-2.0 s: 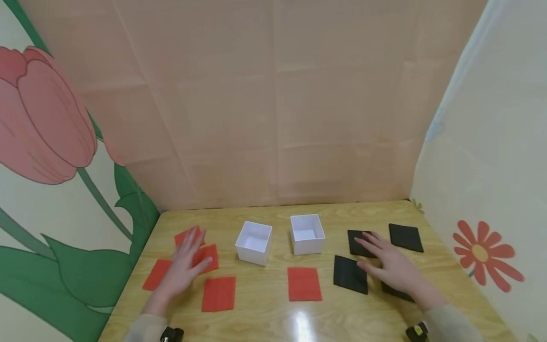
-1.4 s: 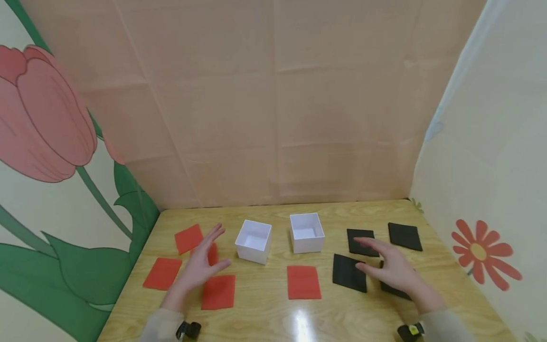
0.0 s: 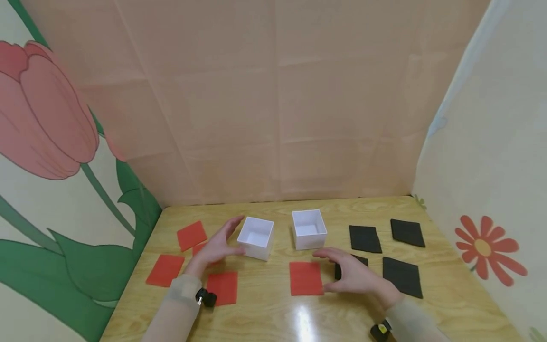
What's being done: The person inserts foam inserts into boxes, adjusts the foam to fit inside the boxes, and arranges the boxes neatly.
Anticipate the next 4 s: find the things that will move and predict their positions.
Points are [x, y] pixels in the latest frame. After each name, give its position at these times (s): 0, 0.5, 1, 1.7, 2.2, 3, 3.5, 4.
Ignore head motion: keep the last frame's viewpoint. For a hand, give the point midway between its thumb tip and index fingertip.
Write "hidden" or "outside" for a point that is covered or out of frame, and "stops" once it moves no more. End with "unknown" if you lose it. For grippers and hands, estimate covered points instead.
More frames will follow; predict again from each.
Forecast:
right hand: [328, 271] [323, 274] [320, 275] [319, 276] [318, 277] stops

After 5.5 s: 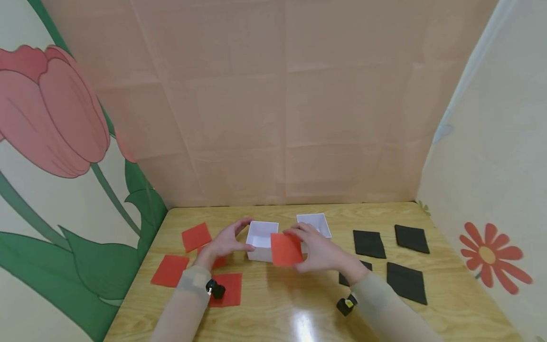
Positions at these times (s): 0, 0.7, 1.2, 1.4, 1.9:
red foam square: [286, 250] [268, 233] [264, 233] stops
right hand: [298, 249] [279, 234] [275, 232] stops

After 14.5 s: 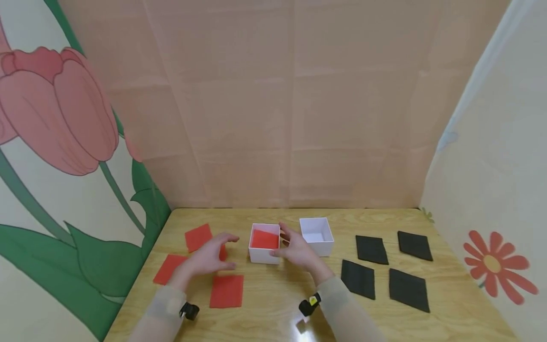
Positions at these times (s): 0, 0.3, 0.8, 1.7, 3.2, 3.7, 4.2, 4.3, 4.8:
red foam square: [227, 292] [227, 292] [227, 292] [227, 291] [228, 285] [229, 275] [233, 254] [235, 251] [246, 240]
left hand: [248, 253] [246, 268] [244, 281] [241, 290] [240, 286] [241, 275] [244, 255] [246, 252] [257, 241]

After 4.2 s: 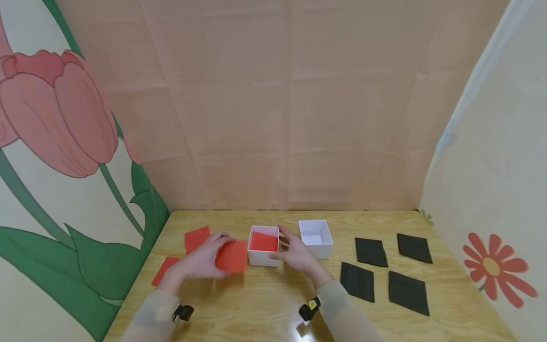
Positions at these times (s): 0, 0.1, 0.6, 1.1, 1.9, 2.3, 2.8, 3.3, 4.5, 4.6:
red foam square: [232, 256] [233, 253] [245, 242] [257, 238] [260, 238] stops
left hand: [243, 257] [245, 254] [256, 244] [267, 239] [270, 238] [271, 238] [272, 238] [272, 238] [265, 238] [265, 238]

